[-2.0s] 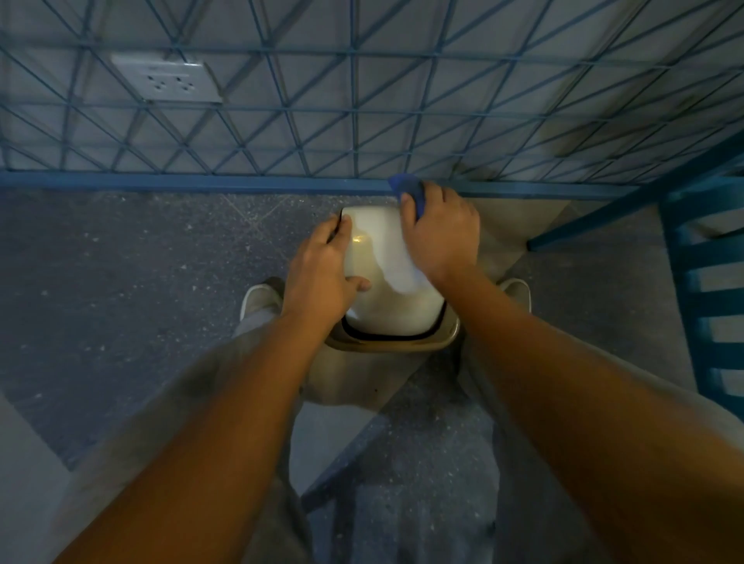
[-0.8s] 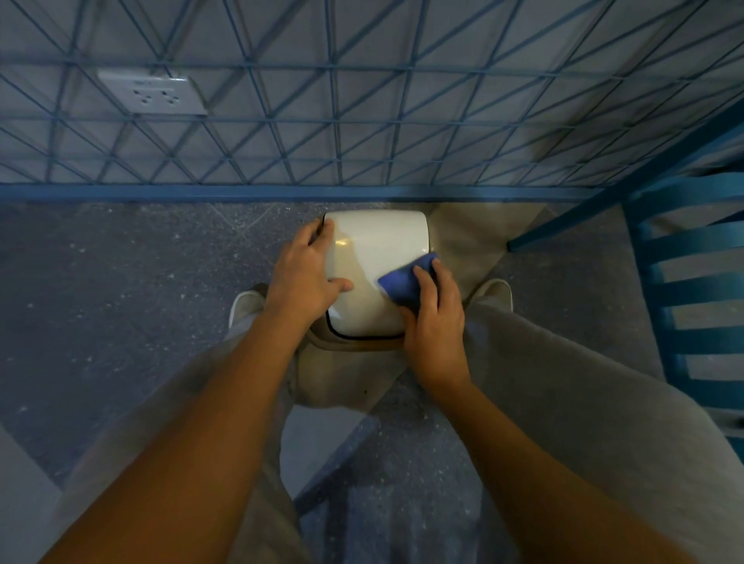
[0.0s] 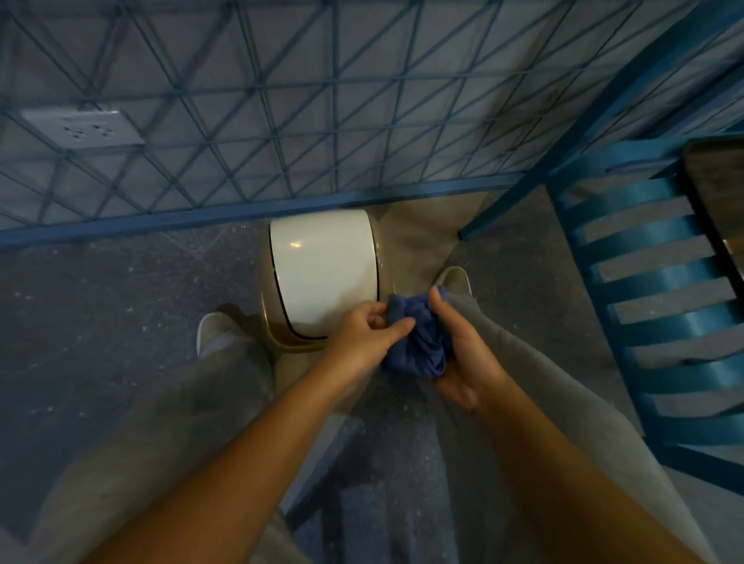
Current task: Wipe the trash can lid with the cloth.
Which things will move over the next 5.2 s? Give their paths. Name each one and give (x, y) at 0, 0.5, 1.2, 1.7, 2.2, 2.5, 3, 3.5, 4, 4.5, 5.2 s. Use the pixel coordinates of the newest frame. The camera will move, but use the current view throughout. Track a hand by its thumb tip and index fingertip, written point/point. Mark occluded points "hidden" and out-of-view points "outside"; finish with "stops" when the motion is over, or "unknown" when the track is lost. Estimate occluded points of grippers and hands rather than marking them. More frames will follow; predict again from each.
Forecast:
blue cloth: (416, 336) (436, 313) (405, 271) (414, 300) (404, 265) (397, 227) (396, 238) (407, 293) (401, 258) (410, 293) (405, 273)
brown trash can with white swing lid: (324, 277) (335, 273) (336, 267) stops
left hand: (414, 320)/(404, 314) (394, 268)/(377, 212) (387, 287)/(377, 213) stops
right hand: (426, 291)/(396, 301) (425, 293)/(424, 294) (396, 261)/(401, 260) (399, 288)/(404, 288) (394, 251)/(398, 250) (386, 216)/(388, 211) (387, 227)/(390, 230) (399, 283)/(399, 286) (390, 248)/(394, 243) (393, 281)/(394, 273) (396, 259)/(398, 251)

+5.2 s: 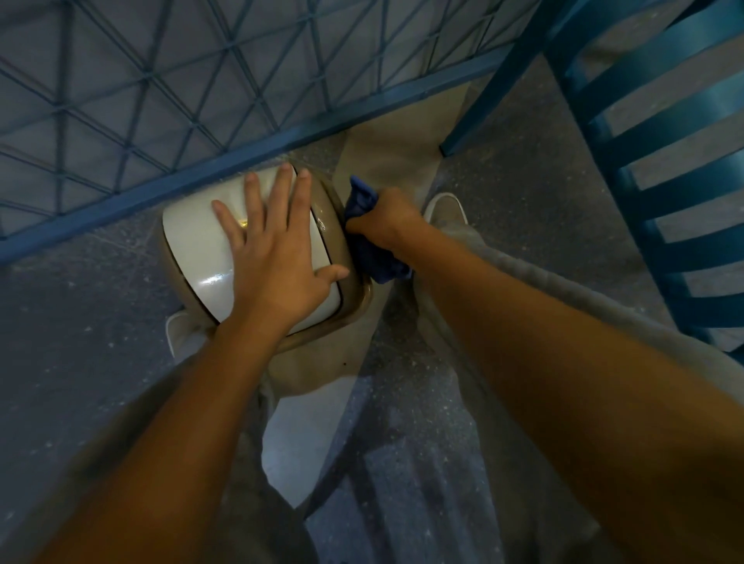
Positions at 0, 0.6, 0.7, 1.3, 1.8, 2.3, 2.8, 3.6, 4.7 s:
blue cloth: (370, 233) (364, 330) (353, 339) (368, 314) (367, 249) (347, 198) (381, 276) (364, 227) (332, 353)
right hand: (351, 219)/(355, 204) (359, 304)/(374, 305) (351, 310)/(370, 312) (354, 309)/(369, 302) (361, 266)/(367, 254) (336, 181)/(350, 179) (367, 281)/(377, 269) (349, 219)/(360, 216) (312, 341)/(327, 317)

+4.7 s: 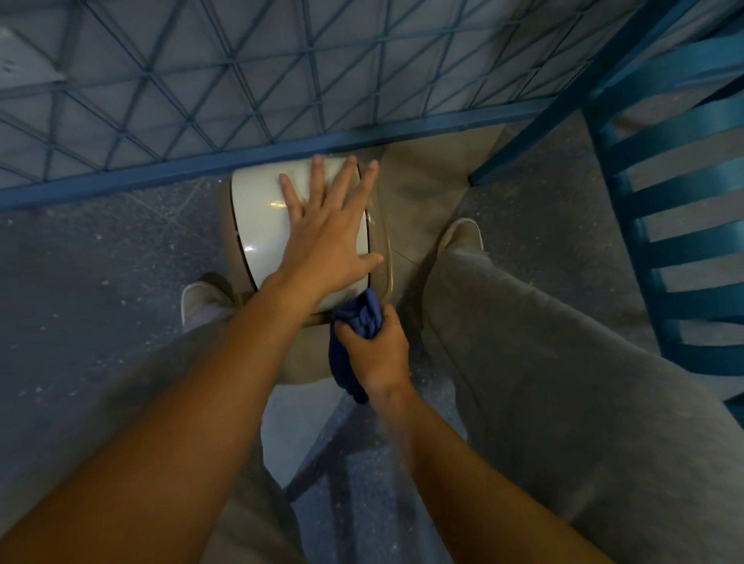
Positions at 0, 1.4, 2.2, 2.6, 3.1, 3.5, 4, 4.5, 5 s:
blue cloth: (353, 337) (210, 289) (241, 268) (260, 284) (239, 249) (233, 233) (262, 297) (246, 271) (291, 328)
left hand: (385, 250)/(369, 155) (217, 286)/(195, 285) (232, 264)/(240, 262) (253, 283)/(256, 291) (219, 235)/(203, 227) (223, 225)/(219, 219) (248, 282)/(239, 279) (242, 250)/(228, 245) (280, 312)/(262, 311)
right hand: (338, 322)/(354, 304) (220, 230)/(217, 180) (238, 244)/(221, 177) (239, 239)/(222, 177) (238, 232)/(223, 177) (236, 233)/(224, 177) (241, 240)/(226, 183) (242, 241)/(228, 183) (245, 245)/(229, 185)

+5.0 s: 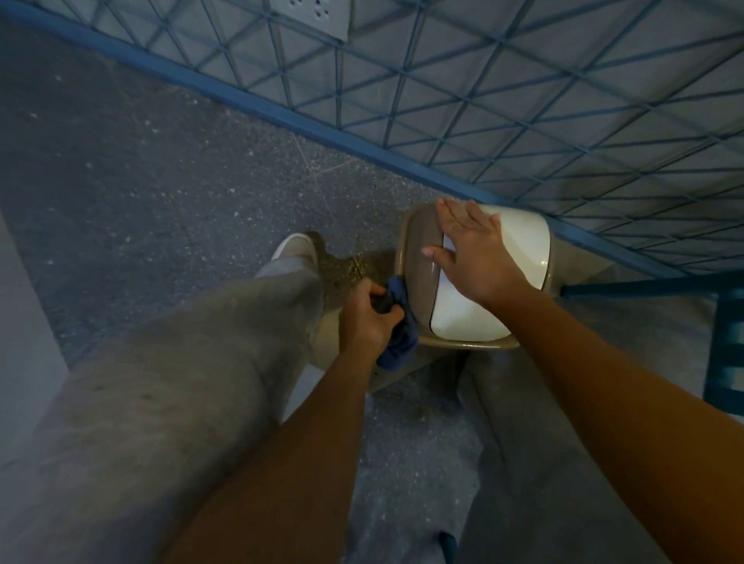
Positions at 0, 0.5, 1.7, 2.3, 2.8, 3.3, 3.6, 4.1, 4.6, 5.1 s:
blue cloth: (399, 324) (395, 242) (396, 299) (399, 267) (412, 335) (429, 350) (410, 316) (359, 201) (347, 188) (431, 244)
left hand: (396, 306)/(386, 297) (405, 225)/(393, 212) (393, 280)/(387, 274) (401, 250)/(391, 245) (397, 318)/(385, 317) (412, 337)/(401, 335) (392, 295)/(380, 290) (341, 157)/(331, 151) (319, 143)/(311, 132) (414, 210)/(428, 220)
right hand: (426, 243)/(440, 193) (425, 238)/(440, 190) (427, 246)/(442, 196) (427, 246)/(444, 194) (428, 246)/(444, 196) (427, 245)/(444, 195) (427, 251)/(442, 205) (418, 277)/(421, 214) (457, 360)/(418, 307) (487, 290)/(528, 234)

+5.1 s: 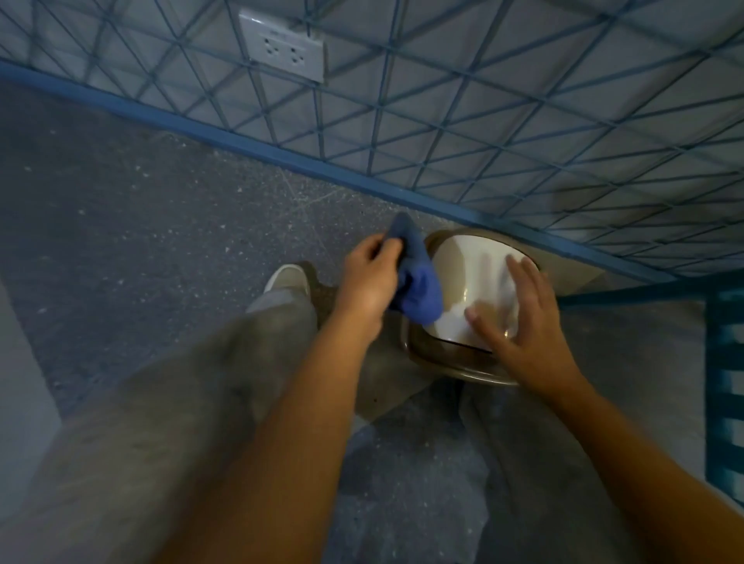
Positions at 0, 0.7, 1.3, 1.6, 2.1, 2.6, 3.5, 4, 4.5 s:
blue cloth: (414, 271) (445, 271) (437, 266) (386, 341) (406, 342) (419, 252) (405, 364) (403, 330) (419, 252)
left hand: (395, 238)/(409, 248) (444, 245)/(432, 243) (442, 231)/(438, 241) (392, 308)/(385, 300) (410, 319)/(404, 316) (436, 228)/(430, 224) (418, 362)/(406, 361) (406, 325)/(402, 319) (429, 236)/(425, 226)
right hand: (472, 312)/(508, 254) (486, 284)/(517, 248) (482, 278)/(504, 235) (471, 231)/(470, 217) (466, 232)/(468, 216) (465, 229)/(467, 213) (468, 230)/(468, 219) stops

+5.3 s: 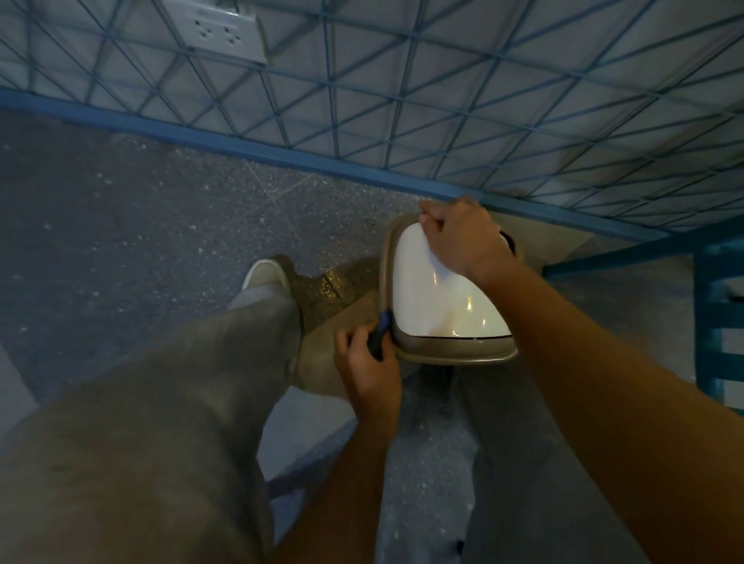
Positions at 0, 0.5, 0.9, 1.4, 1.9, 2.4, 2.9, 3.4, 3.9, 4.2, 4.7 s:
blue cloth: (380, 334) (385, 352) (338, 293) (452, 325) (533, 274) (507, 280) (492, 328) (413, 303) (430, 314) (382, 305) (487, 272)
brown trash can with white swing lid: (451, 287) (449, 289) (437, 288) (480, 297) (458, 296) (422, 253) (414, 246) (412, 242) (418, 242) (417, 242) (415, 253)
left hand: (384, 339)/(380, 338) (380, 342)/(367, 337) (320, 267)/(300, 258) (449, 292)/(449, 259) (437, 337)/(400, 320) (410, 247)/(361, 217) (402, 260)/(371, 167) (394, 258)/(367, 174) (393, 261)/(371, 178) (396, 262)/(372, 179) (404, 209)/(395, 169)
right hand: (425, 214)/(423, 200) (427, 207)/(426, 219) (433, 194)/(449, 198) (436, 305)/(431, 266) (542, 224)/(508, 250) (502, 240)/(493, 260) (494, 308)/(512, 297) (406, 316)/(413, 302) (426, 320)/(438, 301) (387, 310)/(396, 288) (491, 265)/(509, 236)

